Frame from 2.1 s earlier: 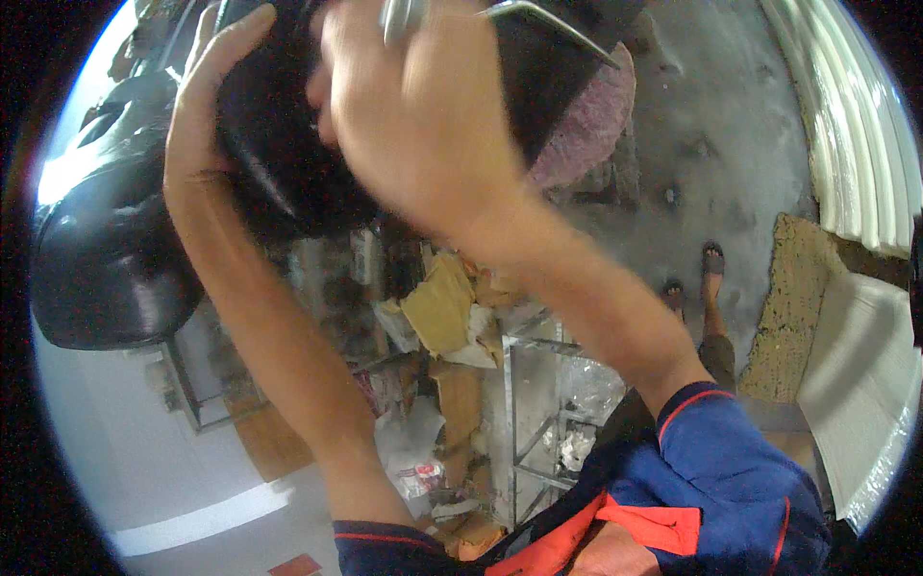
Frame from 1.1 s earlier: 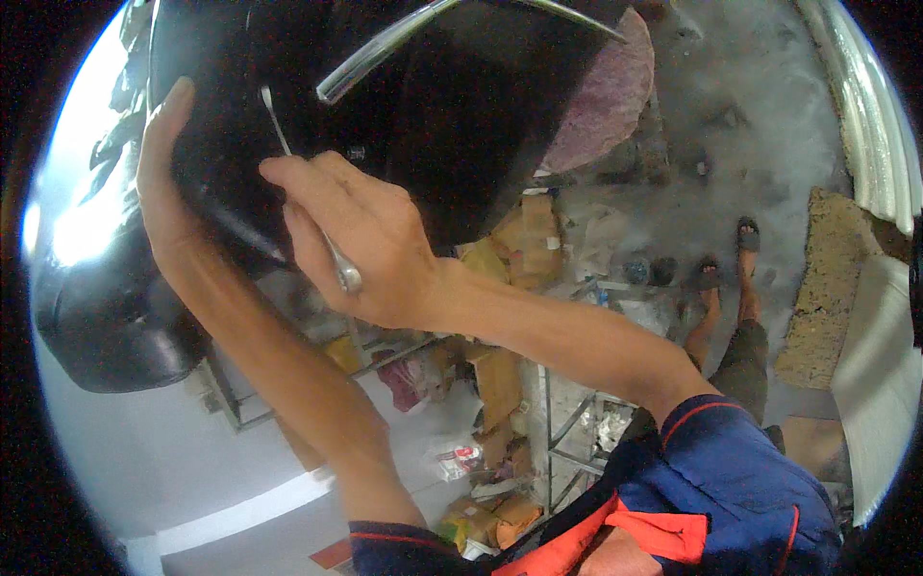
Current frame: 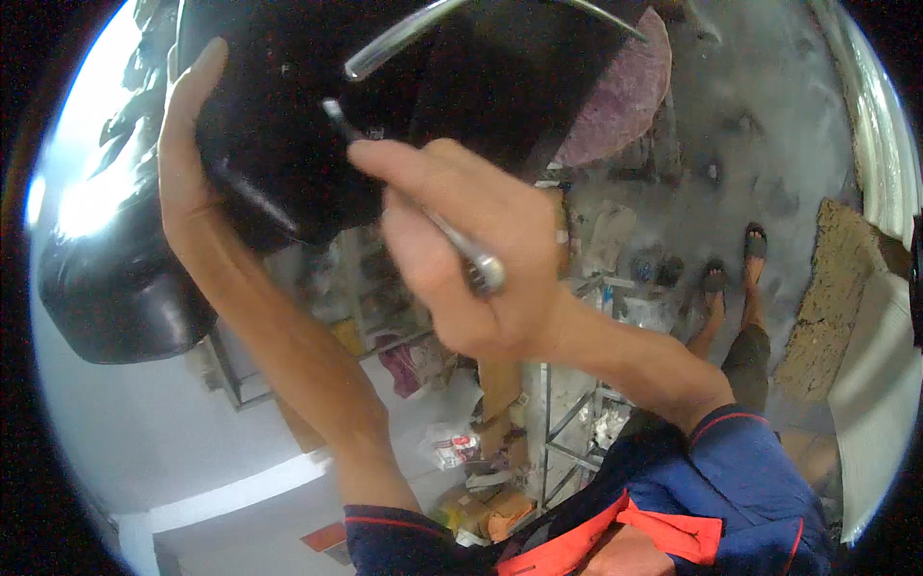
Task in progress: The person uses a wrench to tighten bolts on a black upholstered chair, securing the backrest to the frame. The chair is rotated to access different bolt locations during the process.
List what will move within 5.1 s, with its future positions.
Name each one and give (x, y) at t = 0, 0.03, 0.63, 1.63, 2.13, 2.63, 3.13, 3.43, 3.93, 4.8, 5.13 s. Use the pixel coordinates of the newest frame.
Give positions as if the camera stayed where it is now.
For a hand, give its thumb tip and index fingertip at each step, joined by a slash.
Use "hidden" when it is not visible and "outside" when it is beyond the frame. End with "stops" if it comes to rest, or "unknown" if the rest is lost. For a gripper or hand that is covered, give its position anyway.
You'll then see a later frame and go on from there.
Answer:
silver combination wrench: (402, 190) (393, 191) (385, 154) (309, 6) (335, 132) (342, 115) (339, 151) (334, 167) (373, 124) (372, 20) (348, 137)
left hand: (225, 50)/(251, 52) (227, 50)/(252, 53) (250, 49)/(273, 53) (221, 51)/(229, 35) (223, 47)/(230, 36) (229, 51)/(228, 37) (229, 45)/(235, 29) (227, 45)/(234, 25) (242, 41)/(240, 33) (223, 38)/(245, 19) (230, 38)/(239, 16)
right hand: (402, 203)/(369, 142) (394, 215)/(361, 148) (389, 173)/(366, 136) (262, 67)/(283, 48) (331, 149)/(317, 111) (312, 110)/(310, 90) (339, 171)/(326, 123) (331, 196)/(323, 140) (347, 132)/(336, 105) (297, 14)/(320, 55) (338, 153)/(330, 109)

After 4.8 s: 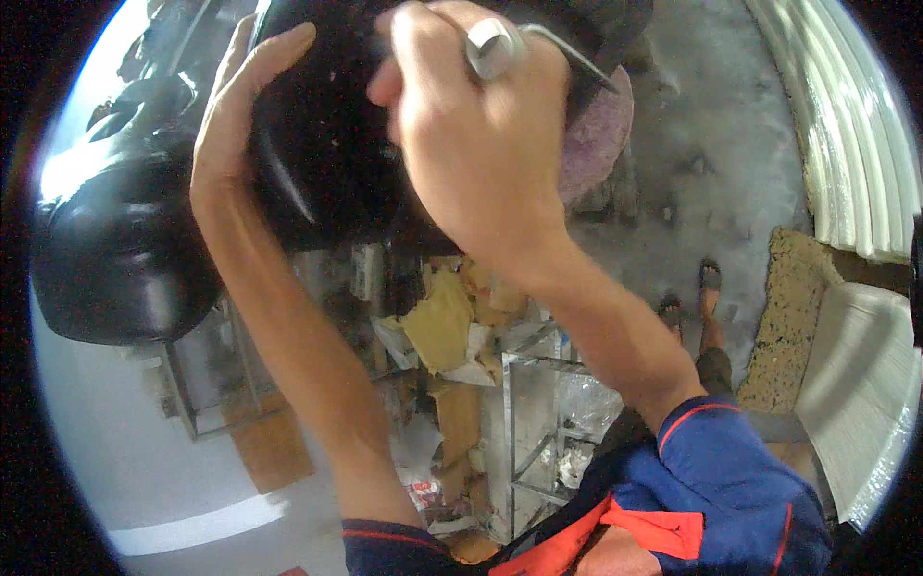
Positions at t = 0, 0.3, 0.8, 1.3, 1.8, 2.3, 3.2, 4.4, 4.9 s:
silver combination wrench: (454, 43) (387, 141) (385, 146) (464, 219) (435, 165) (379, 154) (388, 143) (725, 194) (574, 172)
left hand: (297, 22)/(306, 15) (299, 26)/(294, 13) (295, 12)/(311, 16) (312, 26)/(299, 8) (304, 25)/(277, 11) (307, 25)/(303, 7) (296, 33)/(285, 11) (311, 29)/(267, 9) (311, 29)/(298, 8)
right hand: (406, 20)/(398, 60) (378, 153)/(374, 114) (369, 145)/(367, 111) (438, 220)/(436, 214) (412, 147)/(413, 183) (367, 127)/(363, 112) (359, 134)/(376, 135) (727, 203)/(724, 187) (604, 206)/(599, 176)

